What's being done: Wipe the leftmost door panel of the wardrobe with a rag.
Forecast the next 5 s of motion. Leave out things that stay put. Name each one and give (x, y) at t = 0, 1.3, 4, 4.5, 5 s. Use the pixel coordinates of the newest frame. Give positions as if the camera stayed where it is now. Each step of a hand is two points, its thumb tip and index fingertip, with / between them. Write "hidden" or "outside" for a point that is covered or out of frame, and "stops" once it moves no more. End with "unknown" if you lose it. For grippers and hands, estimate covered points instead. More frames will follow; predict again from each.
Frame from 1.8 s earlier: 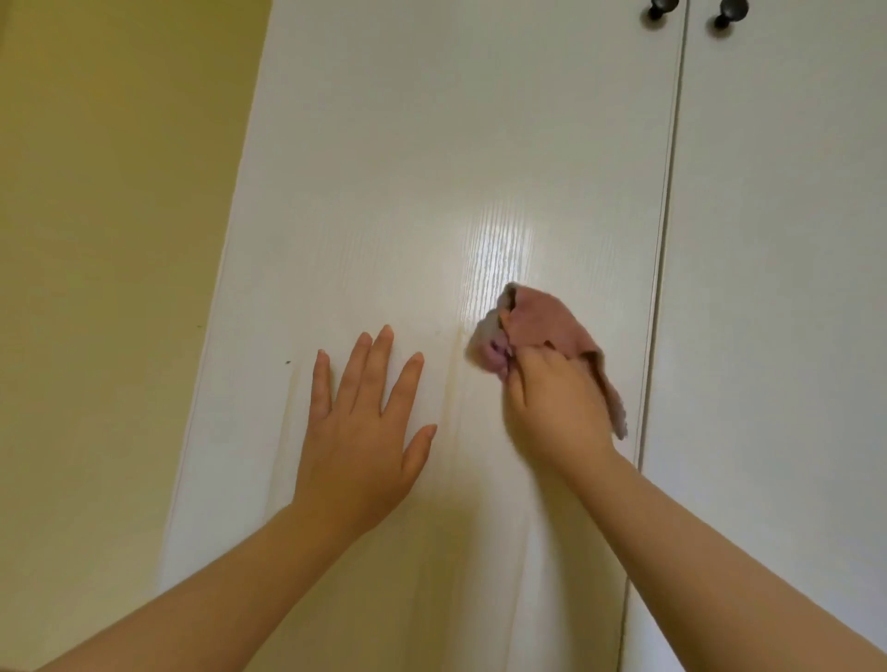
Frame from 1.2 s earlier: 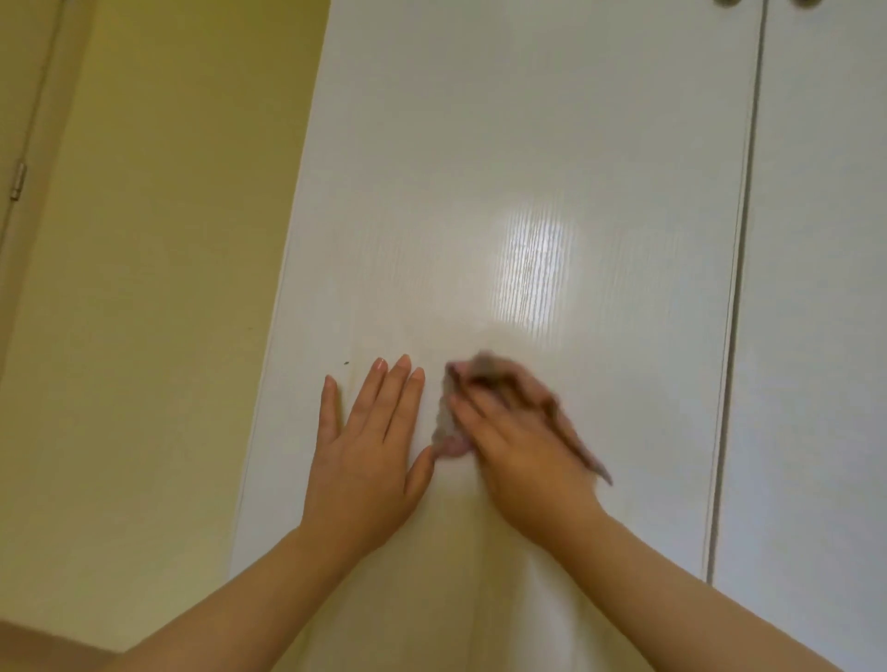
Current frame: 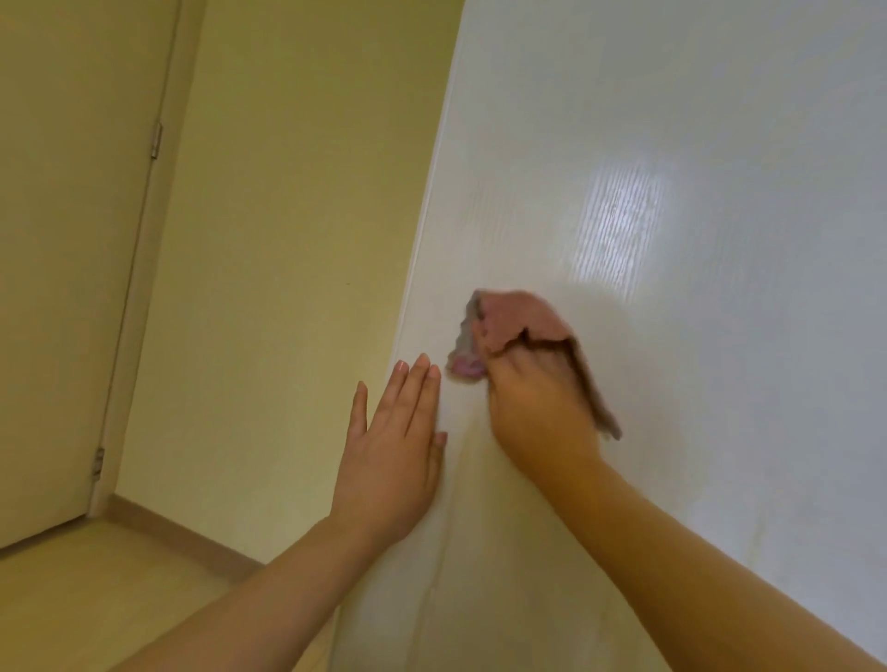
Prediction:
dusty pink and grey rag: (518, 327) (487, 514) (620, 408) (711, 406) (703, 497)
left hand: (431, 426)/(422, 369) (406, 485)/(405, 425) (527, 495)/(520, 431) (602, 508)/(580, 439) (612, 504)/(618, 436)
right hand: (494, 370)/(472, 339) (471, 555)/(434, 544) (593, 458)/(572, 413) (663, 442)/(647, 399) (670, 523)/(636, 484)

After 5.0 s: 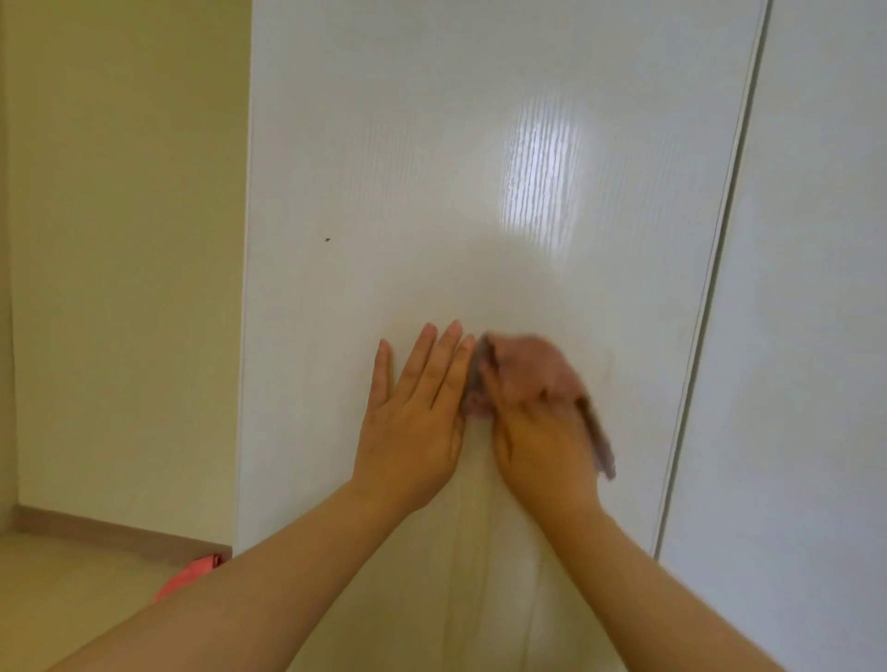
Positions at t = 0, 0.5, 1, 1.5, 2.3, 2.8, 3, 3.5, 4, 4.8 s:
dusty pink and grey rag: (534, 377) (581, 430) (564, 489) (525, 443) (500, 529) (523, 542) (559, 488) (564, 517) (571, 383) (497, 415)
left hand: (458, 395)/(458, 335) (478, 413)/(482, 353) (445, 464)/(451, 402) (442, 490)/(440, 429) (424, 492)/(428, 434) (446, 507)/(444, 448) (450, 511)/(445, 452) (449, 510)/(445, 452) (423, 544)/(411, 477) (400, 526)/(388, 461)
right hand: (504, 402)/(485, 378) (546, 454)/(525, 393) (538, 518)/(509, 457) (501, 469)/(469, 426) (497, 561)/(473, 558) (516, 598)/(480, 536) (528, 526)/(501, 478) (513, 546)/(508, 497) (505, 411)/(512, 417) (456, 466)/(447, 443)

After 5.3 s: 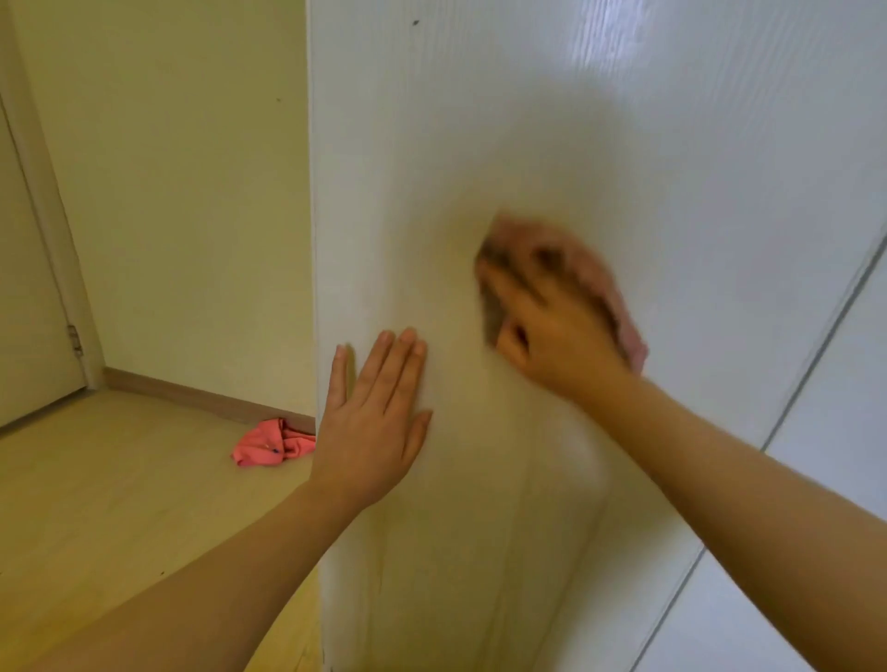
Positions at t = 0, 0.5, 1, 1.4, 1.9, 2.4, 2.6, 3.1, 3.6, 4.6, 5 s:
dusty pink and grey rag: (557, 267) (435, 345) (419, 499) (404, 507) (393, 494) (421, 475) (498, 500) (545, 541) (567, 551) (636, 537) (598, 551)
left hand: (421, 399)/(408, 333) (324, 425)/(324, 366) (320, 468)/(320, 407) (317, 482)/(323, 415) (294, 514)/(309, 448) (326, 516)/(334, 450) (381, 518)/(407, 456) (442, 507)/(460, 450) (450, 508)/(462, 450) (452, 513)/(467, 455) (455, 514)/(469, 455)
right hand: (507, 292)/(494, 253) (375, 377)/(344, 326) (368, 514)/(345, 515) (345, 521)/(320, 516) (353, 515)/(352, 488) (382, 481)/(359, 466) (458, 502)/(446, 488) (502, 533)/(491, 524) (518, 554)/(510, 519) (585, 515)/(645, 486) (557, 548)/(551, 501)

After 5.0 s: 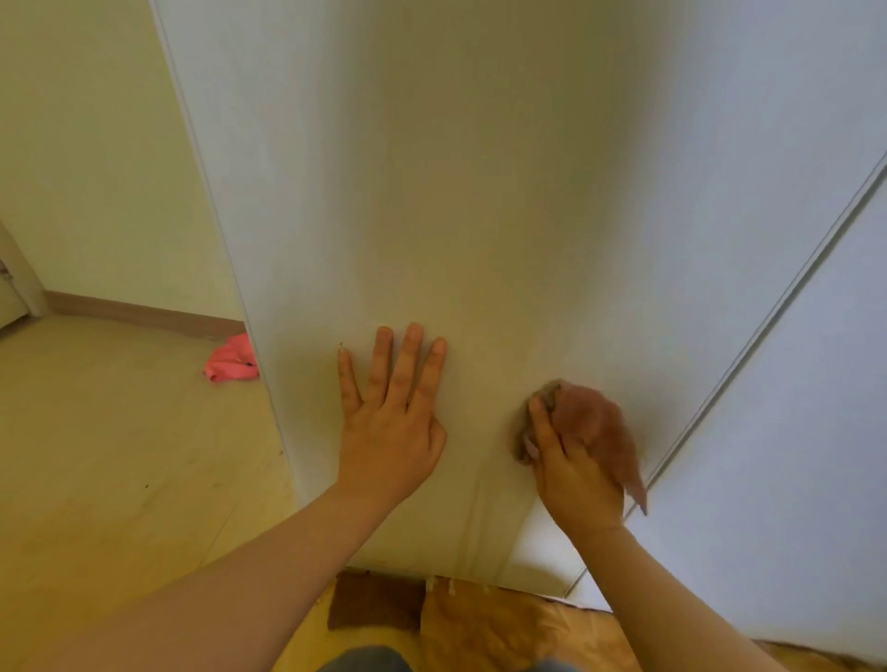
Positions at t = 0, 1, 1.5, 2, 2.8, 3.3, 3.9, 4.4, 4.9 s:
dusty pink and grey rag: (585, 427) (347, 434) (358, 397) (370, 459) (369, 415) (365, 482) (355, 536) (388, 555) (406, 562)
left hand: (424, 401)/(434, 331) (335, 432)/(324, 412) (335, 385)/(326, 370) (319, 436)/(332, 432) (330, 400)/(320, 391) (341, 462)/(326, 462) (326, 516)/(332, 506) (365, 533)/(369, 539) (380, 540)/(394, 529)
right hand: (540, 427)/(534, 379) (438, 436)/(423, 436) (446, 431)/(433, 434) (446, 465)/(431, 467) (444, 460)/(434, 469) (444, 499)/(433, 506) (428, 543)/(418, 553) (475, 572)/(463, 575) (484, 581)/(472, 585)

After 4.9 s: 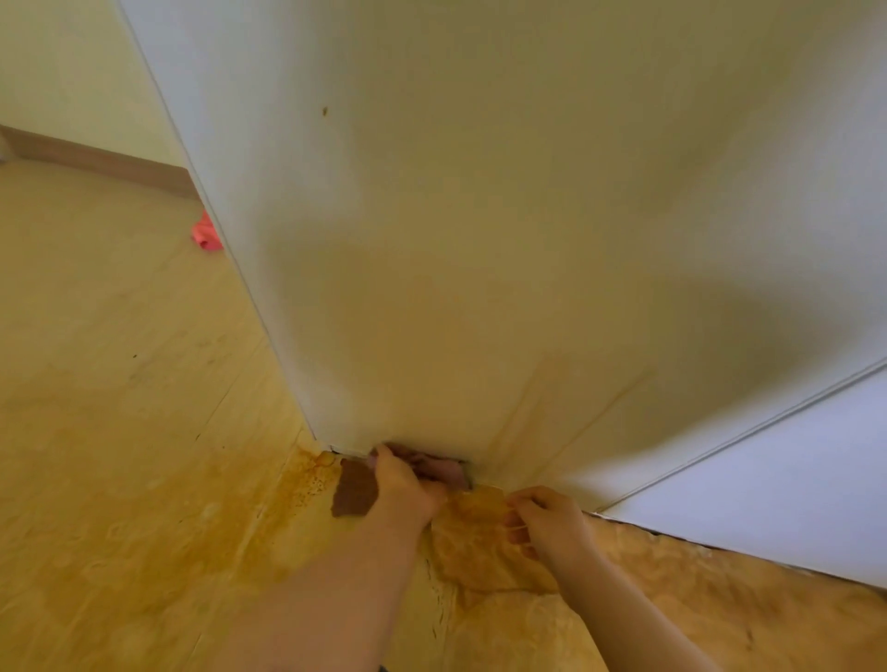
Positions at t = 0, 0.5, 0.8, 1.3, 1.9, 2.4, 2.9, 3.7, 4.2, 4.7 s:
dusty pink and grey rag: (423, 467) (518, 487) (460, 470) (473, 475) (544, 452) (557, 408) (573, 363) (610, 354) (604, 430) (563, 476)
left hand: (393, 439)/(410, 430) (488, 464)/(487, 473) (429, 454)/(434, 455) (445, 450)/(448, 456) (497, 420)/(504, 415) (474, 366)/(510, 363) (520, 316)/(562, 333) (558, 386)/(603, 387) (551, 443)/(624, 446) (504, 450)/(487, 480)
right hand: (516, 498)/(502, 501) (575, 517)/(558, 516) (599, 525)/(583, 522) (607, 536)/(588, 533) (598, 478)/(583, 474) (619, 470)/(599, 467) (614, 479)/(597, 475) (622, 473)/(602, 471) (647, 493)/(625, 488) (641, 539)/(618, 529)

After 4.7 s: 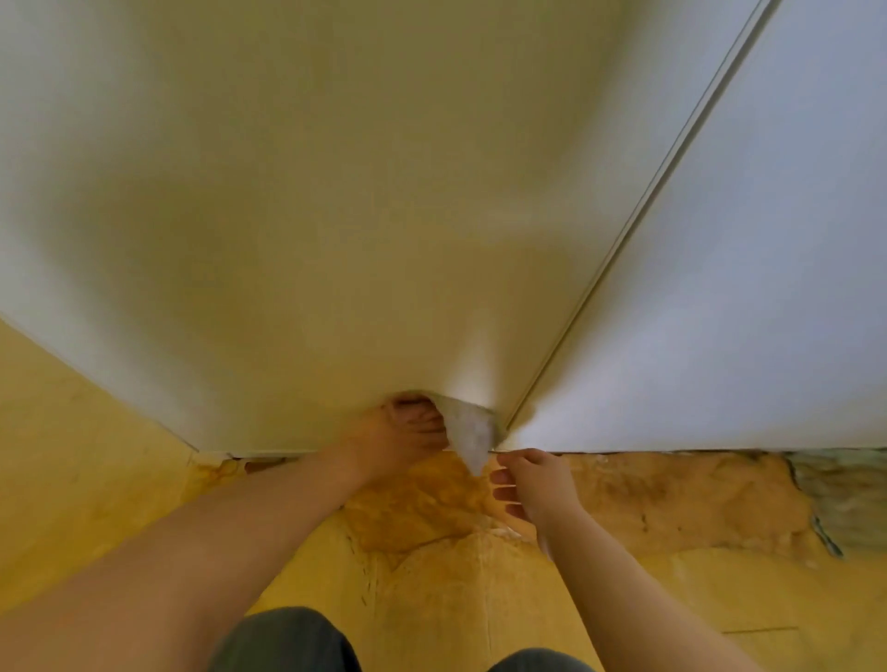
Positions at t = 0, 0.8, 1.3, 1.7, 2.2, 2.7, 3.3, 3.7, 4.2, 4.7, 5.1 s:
dusty pink and grey rag: (457, 423) (385, 446) (444, 442) (391, 366) (337, 254) (247, 211) (104, 139) outside (132, 394) (255, 438) (419, 455)
left hand: (392, 412)/(391, 445) (356, 476)/(367, 459) (424, 451)/(462, 429) (359, 375)/(365, 388) (329, 283)/(341, 299) (260, 239)/(283, 209) (177, 183)/(174, 109) (83, 176)/outside (124, 356)/(119, 390) (225, 423)/(256, 408) (415, 443)/(412, 436)
right hand: (511, 460)/(492, 458) (474, 464)/(458, 466) (519, 478)/(504, 481) (440, 421)/(430, 422) (423, 405)/(411, 411) (372, 402)/(364, 409) (308, 392)/(296, 402) (334, 408)/(327, 415) (344, 421)/(334, 426) (398, 463)/(383, 469) (475, 464)/(455, 464)

